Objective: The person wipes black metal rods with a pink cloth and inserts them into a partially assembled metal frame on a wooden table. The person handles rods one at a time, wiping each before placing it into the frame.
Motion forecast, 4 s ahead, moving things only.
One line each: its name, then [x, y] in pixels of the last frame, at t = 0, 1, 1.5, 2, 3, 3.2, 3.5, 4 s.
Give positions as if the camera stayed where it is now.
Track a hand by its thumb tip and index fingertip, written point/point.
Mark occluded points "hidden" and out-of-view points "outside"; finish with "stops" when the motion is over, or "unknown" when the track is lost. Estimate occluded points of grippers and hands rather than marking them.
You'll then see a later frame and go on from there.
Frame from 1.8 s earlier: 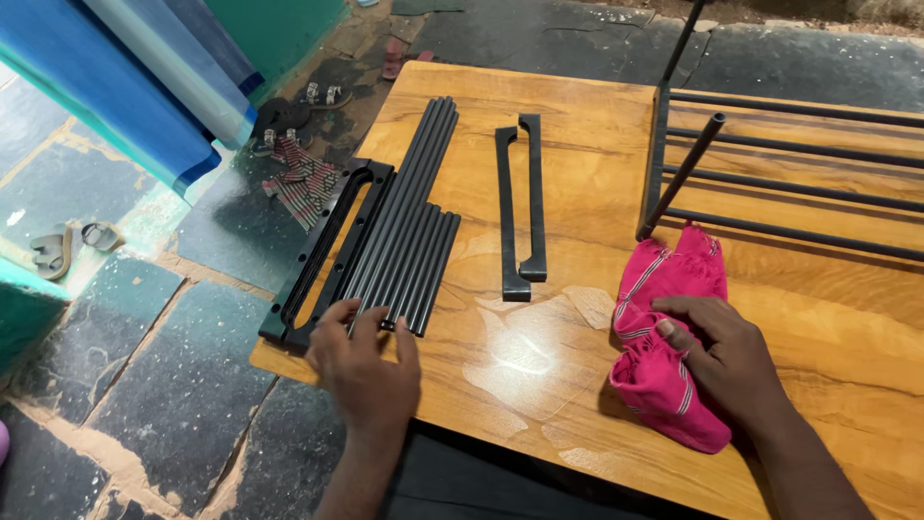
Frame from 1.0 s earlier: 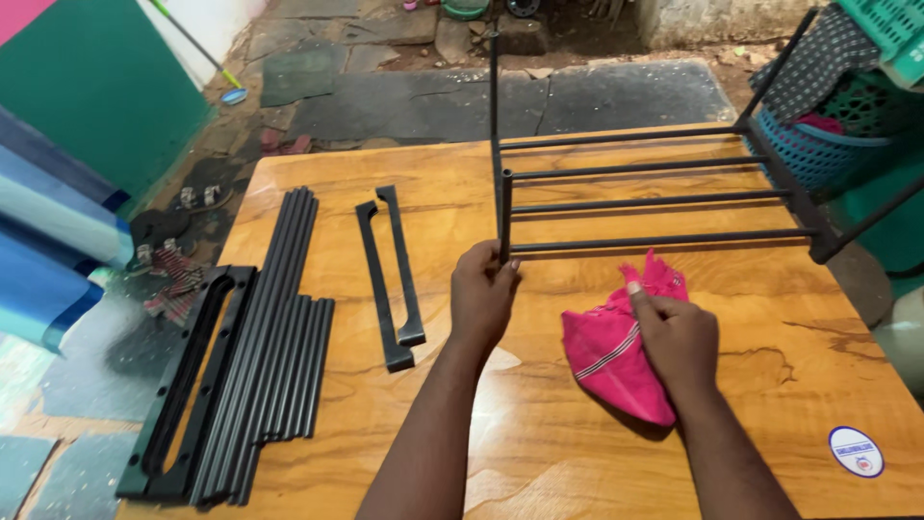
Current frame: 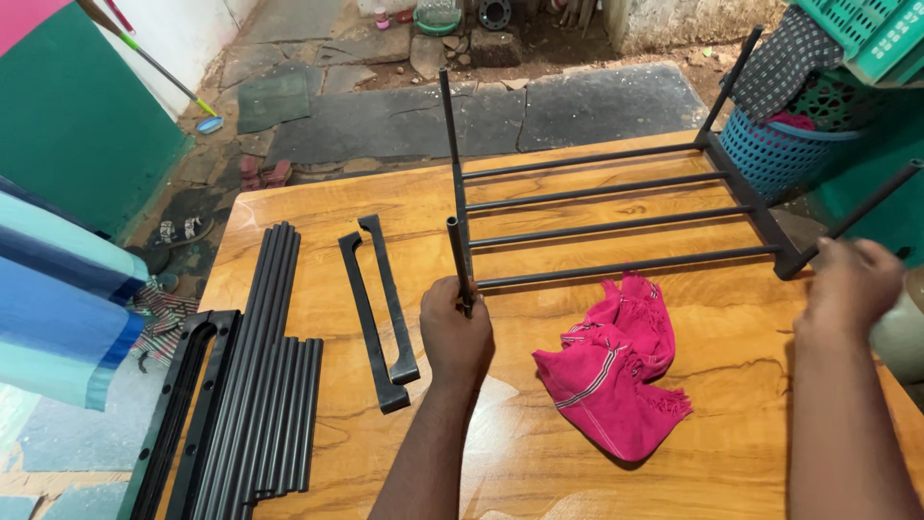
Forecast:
short black metal rod: [859, 214] [839, 231] [841, 231] [844, 235] [825, 221] [824, 213] [824, 212] [821, 207]
right hand: [825, 251]/[861, 243] [808, 245]/[814, 241] [822, 240]/[808, 249] [824, 233]/[796, 251] [790, 229]/[776, 248] [787, 228]/[773, 249] [781, 230]/[769, 252] [778, 233]/[765, 253]

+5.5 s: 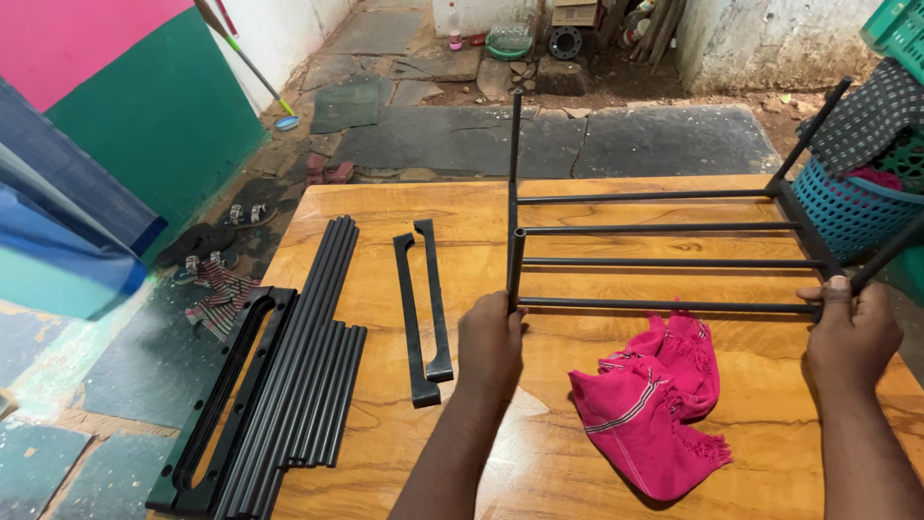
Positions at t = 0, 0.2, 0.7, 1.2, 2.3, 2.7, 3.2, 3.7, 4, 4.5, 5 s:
pink cloth: [648, 406] [648, 406] [648, 406] [648, 406] [649, 454] [632, 449] [622, 434] stops
short black metal rod: [515, 270] [515, 271] [525, 254] [600, 333] [601, 341] stops
short black metal rod: [886, 256] [886, 254] [863, 261] [611, 348] stops
black plastic handle bracket: [410, 321] [410, 321] [410, 321] [410, 321] [396, 328] [353, 321] [183, 401] [188, 396] [192, 395] [184, 395] [184, 395]
partly assembled black rack frame: [667, 246] [666, 245] [643, 254] stops
left hand: [521, 307]/[515, 312] [516, 309]/[515, 308] [544, 310]/[527, 289] [575, 351]/[575, 335] [414, 413]/[396, 407] [326, 419]/[335, 405] [158, 501]/[126, 481] [163, 495]/[138, 479] [171, 494]/[144, 476] [162, 498]/[135, 478] [167, 500]/[141, 478]
right hand: [837, 281]/[824, 299] [835, 283]/[824, 301] [816, 283]/[813, 291] [635, 355]/[631, 334] [585, 430]/[586, 399] [580, 415]/[585, 390] [577, 395]/[585, 380] [579, 393]/[587, 382] stops

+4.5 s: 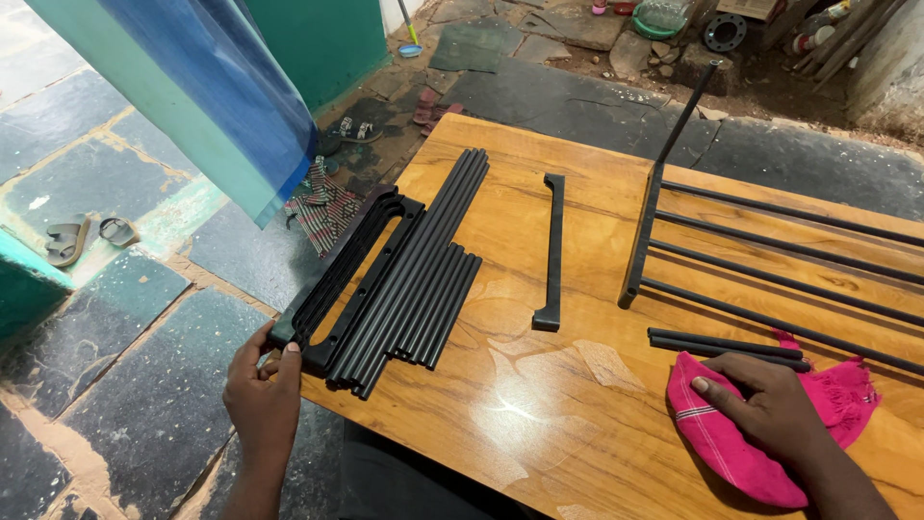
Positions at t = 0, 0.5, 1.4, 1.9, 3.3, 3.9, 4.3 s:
black plastic handle bracket: [553, 253] [553, 253] [553, 253] [553, 253] [558, 245] [492, 217] [382, 260]
left hand: [293, 348]/[273, 324] [294, 351]/[276, 326] [293, 353]/[277, 329] [295, 355]/[277, 328] [583, 292]/[560, 282] [463, 301]/[453, 276] [352, 324]/[340, 301]

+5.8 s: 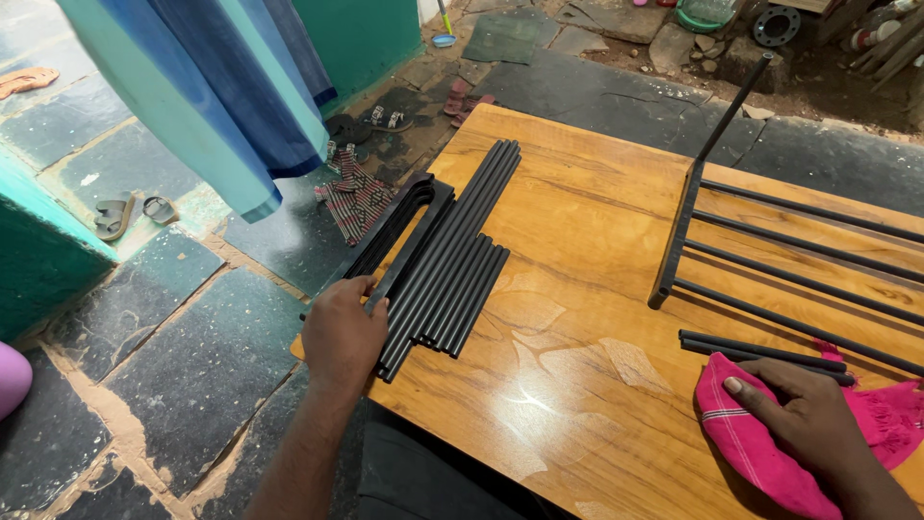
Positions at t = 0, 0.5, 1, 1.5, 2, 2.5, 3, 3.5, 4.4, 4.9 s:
black plastic handle bracket: [406, 253] [406, 252] [407, 254] [407, 253] [406, 254] [397, 269] [397, 269] [397, 269] [403, 259] [403, 256]
left hand: [383, 303]/[369, 283] [384, 307]/[368, 285] [382, 304]/[367, 285] [381, 303]/[367, 285] [382, 291]/[363, 276] [375, 221]/[356, 240] [391, 230]/[369, 238] [383, 244]/[367, 237] [409, 268]/[358, 207] [405, 265]/[366, 233]

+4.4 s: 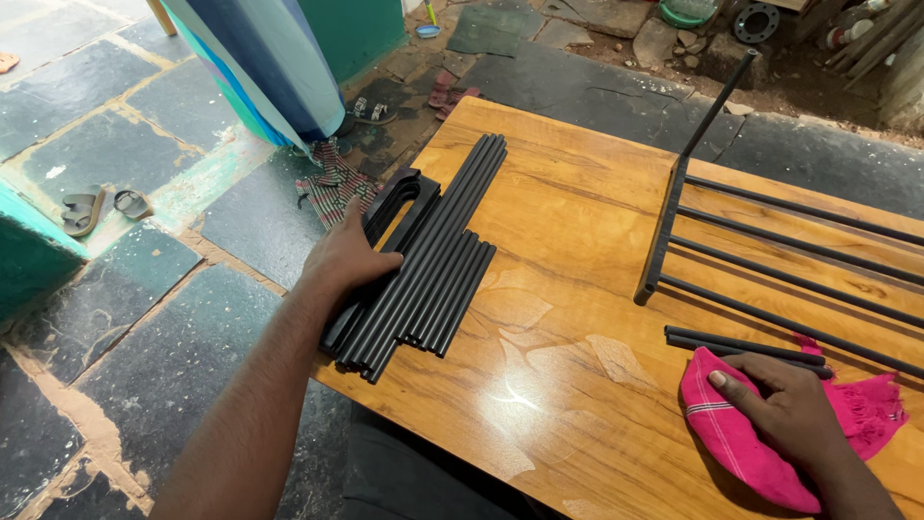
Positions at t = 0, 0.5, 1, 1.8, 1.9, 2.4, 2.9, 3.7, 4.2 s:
pink cloth: [772, 433] [774, 432] [777, 432] [777, 433] [778, 433] [776, 429] [791, 430] [807, 448] [838, 446]
short black metal rod: [748, 355] [748, 355] [748, 355] [748, 355] [748, 355] [748, 355] [715, 355] [756, 391] [711, 344]
black plastic handle bracket: [371, 225] [372, 221] [373, 221] [375, 221] [375, 220] [393, 242] stops
black plastic handle bracket: [393, 253] [393, 250] [395, 248] [397, 249] [397, 248] [423, 245] stops
left hand: [399, 262]/[346, 199] [395, 259]/[355, 226] [401, 257]/[357, 223] [403, 258]/[358, 223] [405, 258]/[355, 216] [480, 231]/[422, 187] [695, 354]/[688, 346] [689, 361]/[690, 329] [679, 320]/[672, 295]
right hand: [715, 377]/[716, 368] [713, 375]/[718, 366] [716, 377]/[720, 367] [719, 378]/[722, 365] [717, 376]/[721, 366] [715, 374]/[713, 368] [787, 370]/[767, 377] [694, 379]/[705, 353] [739, 370]/[747, 360]

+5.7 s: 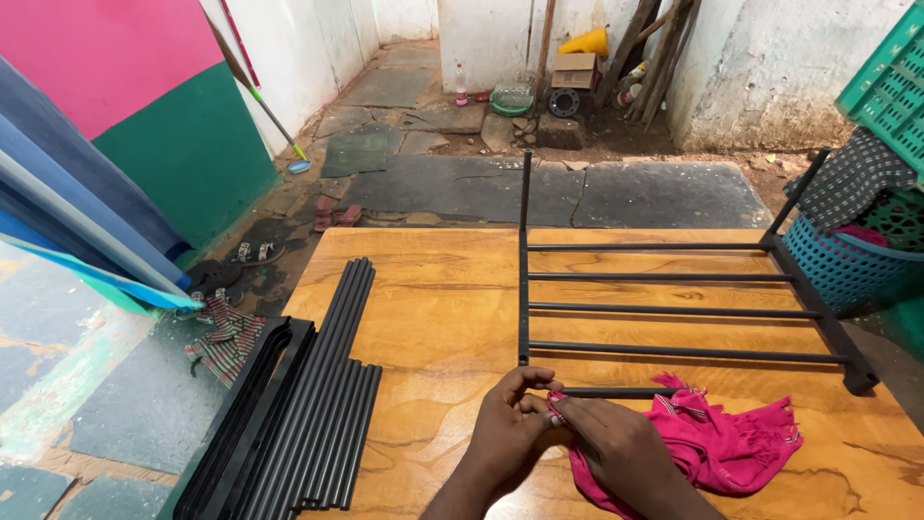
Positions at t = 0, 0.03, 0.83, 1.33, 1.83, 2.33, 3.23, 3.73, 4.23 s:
pink cloth: [700, 441] [701, 441] [709, 441] [711, 444] [709, 443] [716, 446] [680, 418] [684, 422] [698, 434]
short black metal rod: [592, 419] [592, 419] [594, 424] [595, 425] [589, 422] [551, 393] [601, 380] [610, 384] [648, 418]
left hand: [556, 414]/[553, 380] [558, 413]/[553, 380] [563, 418]/[562, 398] [567, 420]/[565, 404] [556, 417]/[557, 399] [508, 373]/[524, 380] [550, 404]/[534, 415] [565, 419]/[540, 419] [567, 414]/[557, 423]
right hand: [566, 434]/[559, 400] [566, 433]/[559, 401] [573, 433]/[572, 403] [579, 432]/[577, 413] [575, 429]/[571, 410] [581, 420]/[582, 392] [673, 365]/[673, 347] [680, 369]/[671, 362] [575, 434]/[569, 419]

